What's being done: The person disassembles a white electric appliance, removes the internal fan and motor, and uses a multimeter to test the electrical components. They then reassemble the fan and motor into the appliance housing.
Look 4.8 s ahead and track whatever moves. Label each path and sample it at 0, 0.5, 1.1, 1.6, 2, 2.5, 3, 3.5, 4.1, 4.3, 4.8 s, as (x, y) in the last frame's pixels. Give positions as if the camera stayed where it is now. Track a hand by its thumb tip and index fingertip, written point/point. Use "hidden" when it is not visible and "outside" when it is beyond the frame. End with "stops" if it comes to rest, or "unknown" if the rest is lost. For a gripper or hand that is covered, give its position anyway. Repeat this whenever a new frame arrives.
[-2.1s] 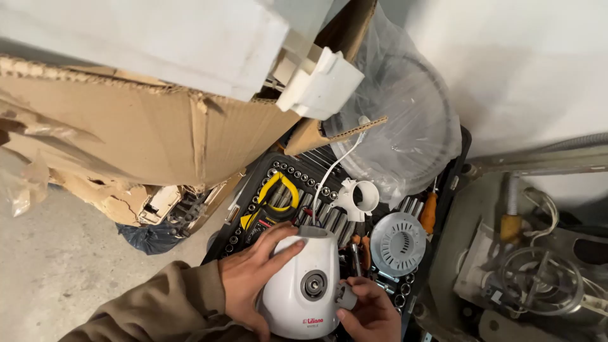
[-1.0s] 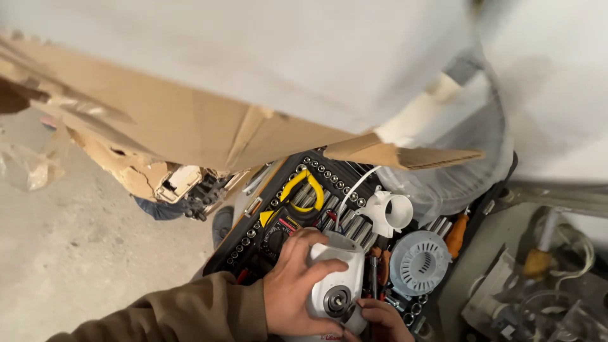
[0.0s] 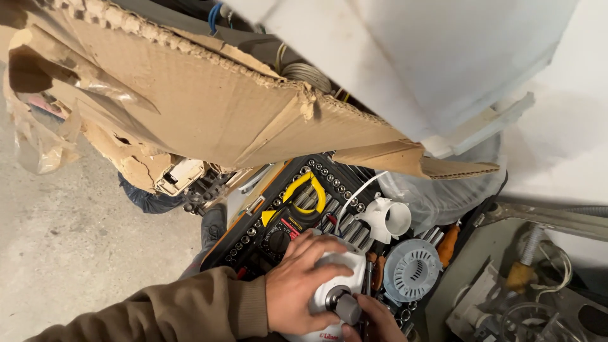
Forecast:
white appliance housing: (334, 288) (335, 299) (333, 296) (332, 293) (321, 304) (320, 309) (319, 312) (319, 316) (322, 311) stops
gray control knob: (347, 308) (347, 310) (365, 288) (369, 274) (366, 271) (367, 272) (357, 278) (354, 285) stops
left hand: (331, 322)/(348, 275) (331, 323)/(354, 256) (333, 340)/(352, 242) (326, 337)/(356, 254) (327, 337)/(362, 272) (330, 340)/(362, 274) (324, 312)/(357, 280) (348, 298)/(351, 280) (350, 295)/(353, 275) stops
right hand: (347, 323)/(363, 299) (345, 322)/(362, 300) (368, 300)/(376, 279) (377, 285)/(375, 267) (383, 274)/(371, 270) (385, 273)/(372, 272) (363, 289)/(364, 268) (360, 291)/(360, 270) (360, 292)/(362, 273) (359, 294)/(361, 273) (360, 302)/(366, 281)

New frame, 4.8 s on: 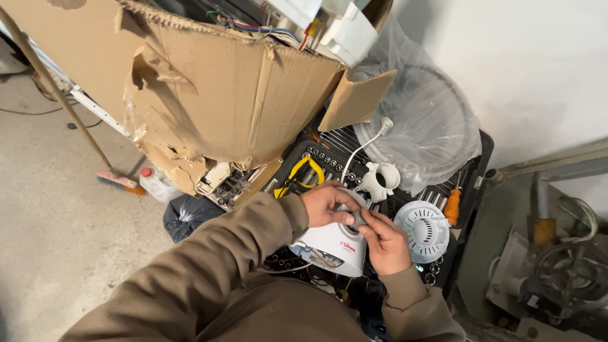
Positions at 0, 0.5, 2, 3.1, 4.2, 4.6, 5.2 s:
white appliance housing: (333, 240) (337, 241) (339, 240) (339, 233) stops
gray control knob: (356, 219) (358, 222) (352, 236) stops
left hand: (352, 224)/(355, 212) (350, 228)/(356, 216) (345, 248)/(353, 234) (343, 248)/(354, 225) (331, 262)/(341, 194) stops
right hand: (361, 227)/(363, 210) (363, 232)/(366, 215) (357, 253)/(357, 230) (349, 250)/(357, 229) (344, 253)/(352, 217) (345, 249)/(357, 220) (351, 248)/(353, 219)

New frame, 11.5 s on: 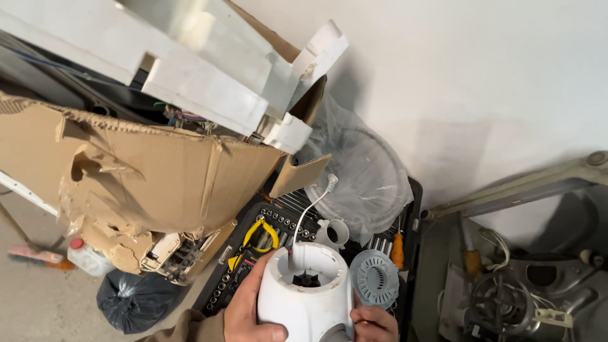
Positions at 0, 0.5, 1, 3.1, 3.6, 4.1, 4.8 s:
white appliance housing: (304, 299) (308, 301) (307, 304) hidden hidden hidden (156, 301)
gray control knob: (335, 335) (337, 338) outside hidden hidden hidden (122, 275)
left hand: (280, 330)/(288, 251) (281, 334)/(288, 252) (287, 340)/(293, 255) unknown

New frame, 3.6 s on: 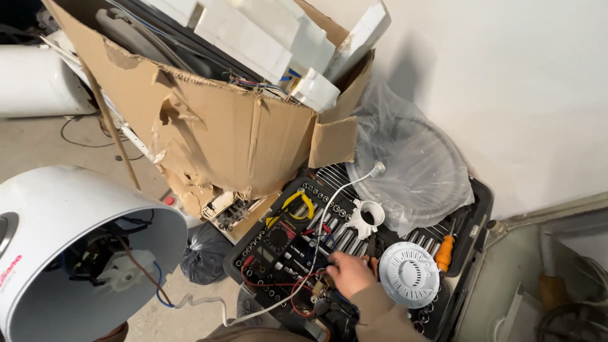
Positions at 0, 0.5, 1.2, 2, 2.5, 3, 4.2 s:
white appliance housing: hidden hidden (208, 246) (179, 258) (181, 252) (238, 239) (334, 232)
gray control knob: hidden hidden (188, 218) (147, 226) (147, 228) (231, 208) (352, 227)
white power cord with plug: (336, 194) (336, 194) (336, 194) (336, 194) (325, 194) (372, 215) (427, 284)
right hand: (329, 268)/(332, 259) (319, 275)/(315, 250) (352, 198)/(350, 186) (327, 243)/(327, 240) (331, 202)/(342, 197) (390, 223)/(386, 220) (390, 283)/(387, 275)

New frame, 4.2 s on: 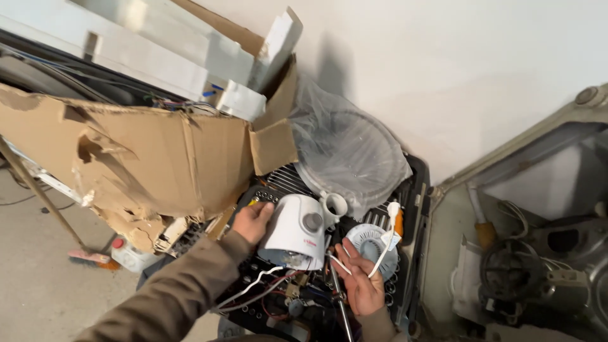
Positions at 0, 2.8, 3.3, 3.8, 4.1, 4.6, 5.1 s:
white power cord with plug: (380, 258) hidden (345, 335) (357, 322) (336, 312) (312, 277) (313, 264)
black multimeter probe: hidden (222, 223) (191, 246) (213, 281) (252, 279) (275, 272) (282, 301)
left hand: (270, 207)/(269, 208) (222, 230)/(225, 231) (186, 246)/(201, 255) (211, 284)/(211, 295) (260, 287)/(258, 279) (280, 286)/(278, 279) (277, 313)/(278, 302)

